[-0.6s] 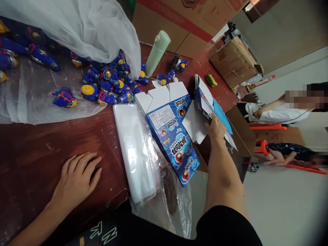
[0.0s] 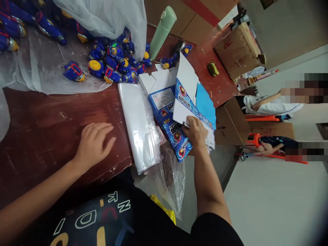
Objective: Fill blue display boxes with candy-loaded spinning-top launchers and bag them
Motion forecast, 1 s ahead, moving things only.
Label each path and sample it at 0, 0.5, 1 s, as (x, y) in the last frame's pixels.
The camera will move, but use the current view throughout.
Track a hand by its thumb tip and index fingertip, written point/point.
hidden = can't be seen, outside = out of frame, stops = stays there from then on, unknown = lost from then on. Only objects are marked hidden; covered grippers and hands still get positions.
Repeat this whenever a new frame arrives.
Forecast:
stack of flat blue printed boxes: (167, 113) (167, 113) (165, 100)
left hand: (116, 139)/(117, 130) (161, 155)/(158, 151) (162, 107)/(161, 109)
right hand: (186, 124)/(189, 116) (169, 134)/(184, 122) (175, 131)/(191, 122)

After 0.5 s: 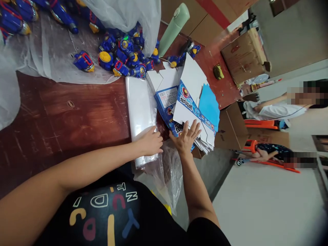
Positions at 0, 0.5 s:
left hand: (162, 151)/(160, 148) (167, 104)/(167, 107)
right hand: (172, 132)/(188, 122) (178, 130)/(196, 121)

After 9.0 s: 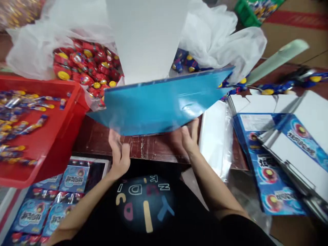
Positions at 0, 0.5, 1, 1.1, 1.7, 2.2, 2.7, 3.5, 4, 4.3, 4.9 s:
blue cardboard display box: (153, 103) (150, 107) (155, 92) (158, 91) (155, 104) (150, 100) (153, 106) (147, 101) stops
red spinning-top launcher: hidden hidden hidden hidden hidden hidden hidden (111, 94) (120, 96) (122, 118) (140, 130)
blue and yellow candy tube: hidden hidden hidden hidden hidden hidden hidden hidden (56, 122) (65, 117) (108, 133)
left hand: (122, 140)/(112, 125) (137, 131)/(137, 132) (140, 106)/(123, 81) (146, 92)/(133, 66) (149, 87)/(144, 89) (127, 82)/(120, 78) (136, 88)/(137, 82) (82, 116)/(80, 115) (61, 127)/(62, 126) (74, 122)/(74, 120) (115, 135)/(118, 133)
right hand: (179, 128)/(181, 114) (169, 131)/(172, 116) (172, 114)/(167, 118) (172, 114)/(167, 117) (159, 104)/(161, 92) (154, 87)/(156, 80) (144, 101)/(147, 94) (107, 107)/(103, 103) (104, 101)/(103, 94) (106, 122)/(99, 111) (125, 132)/(122, 125)

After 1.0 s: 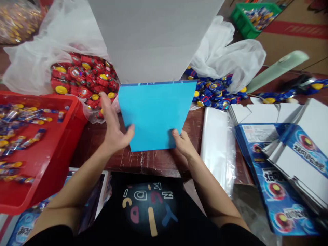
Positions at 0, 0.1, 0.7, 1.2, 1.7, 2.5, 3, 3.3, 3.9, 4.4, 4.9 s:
blue cardboard display box: (154, 109) (157, 109) (154, 120) (150, 116) (153, 118) (146, 115) stops
red spinning-top launcher: hidden hidden hidden hidden hidden (107, 103) (114, 109) (116, 132) (136, 143) (144, 148) (157, 136)
blue and yellow candy tube: hidden hidden hidden hidden hidden hidden (52, 135) (60, 137) (106, 150) (120, 154) (135, 138)
left hand: (139, 124)/(121, 98) (145, 111)/(132, 85) (148, 101)/(143, 102) (126, 97)/(118, 91) (135, 98)/(136, 93) (80, 128)/(78, 126) (57, 141)/(58, 139) (69, 143)/(70, 139) (113, 153)/(116, 149) (119, 157)/(124, 149) (133, 145)/(134, 132)
right hand: (171, 130)/(167, 131) (172, 130)/(166, 130) (158, 118)/(160, 106) (153, 101)/(155, 93) (143, 112)/(146, 105) (106, 118)/(102, 113) (102, 117)/(101, 109) (103, 140)/(96, 130) (124, 149)/(120, 141) (124, 154)/(130, 149) (138, 133)/(144, 134)

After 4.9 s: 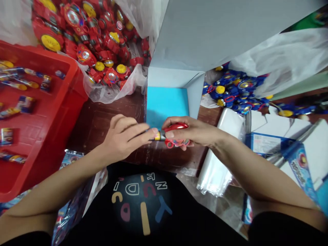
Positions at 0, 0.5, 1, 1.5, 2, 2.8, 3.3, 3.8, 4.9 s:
blue cardboard display box: (168, 101) (172, 111) (141, 119) (141, 119) (141, 119) (171, 111) (170, 117) stops
red spinning-top launcher: (176, 135) (161, 92) (157, 92) (159, 85) stops
red spinning-top launcher: hidden hidden hidden (120, 85) (138, 128) (172, 106) (167, 101) stops
red spinning-top launcher: hidden hidden hidden hidden (128, 90) (128, 90) (128, 90) (128, 88) (167, 134)
blue and yellow candy tube: (155, 136) (154, 94) (132, 96) hidden hidden hidden hidden hidden hidden
blue and yellow candy tube: hidden hidden hidden (29, 97) (100, 139) (157, 109) (147, 113) hidden hidden
blue and yellow candy tube: hidden hidden hidden hidden hidden hidden hidden outside (139, 136)
left hand: (148, 142)/(157, 130) (169, 139)/(177, 134) (119, 119)/(123, 114) (41, 101)/(39, 106) (104, 142)/(109, 137) (163, 138)/(152, 115) (52, 126)/(47, 113) (4, 121)/(9, 119) (139, 150)/(127, 120)
right hand: (166, 135)/(165, 132) (160, 94)/(160, 88) (131, 85)/(137, 69) (116, 91)/(109, 75) (119, 146)/(111, 132) (166, 106)/(165, 108) (138, 105)/(143, 92) (131, 97)/(125, 85) (158, 143)/(156, 131)

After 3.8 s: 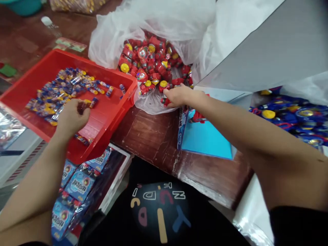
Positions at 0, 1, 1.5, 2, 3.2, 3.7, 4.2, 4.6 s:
blue cardboard display box: (208, 130) (208, 130) (210, 122) (213, 121) stops
red spinning-top launcher: (198, 117) (198, 117) (198, 117) (198, 117) (198, 117) (198, 117) (207, 114) (207, 116)
red spinning-top launcher: (168, 100) (210, 143) (200, 135) hidden hidden (210, 126) (214, 132) (204, 132)
red spinning-top launcher: hidden hidden hidden (147, 85) (185, 138) (198, 139) (237, 161) (204, 155)
blue and yellow candy tube: (82, 107) (179, 139) (191, 134) hidden hidden hidden hidden hidden
blue and yellow candy tube: hidden hidden hidden hidden (158, 140) (171, 138) (210, 148) (193, 150)
left hand: (93, 109)/(93, 108) (174, 153)/(172, 124) (191, 155)/(188, 123) unknown
right hand: (170, 108)/(166, 97) (199, 148)/(195, 138) (199, 134)/(197, 132) (152, 98)/(147, 83) (176, 146)/(178, 137) (202, 150)/(195, 124) (237, 167)/(229, 148) (204, 164)/(196, 148)

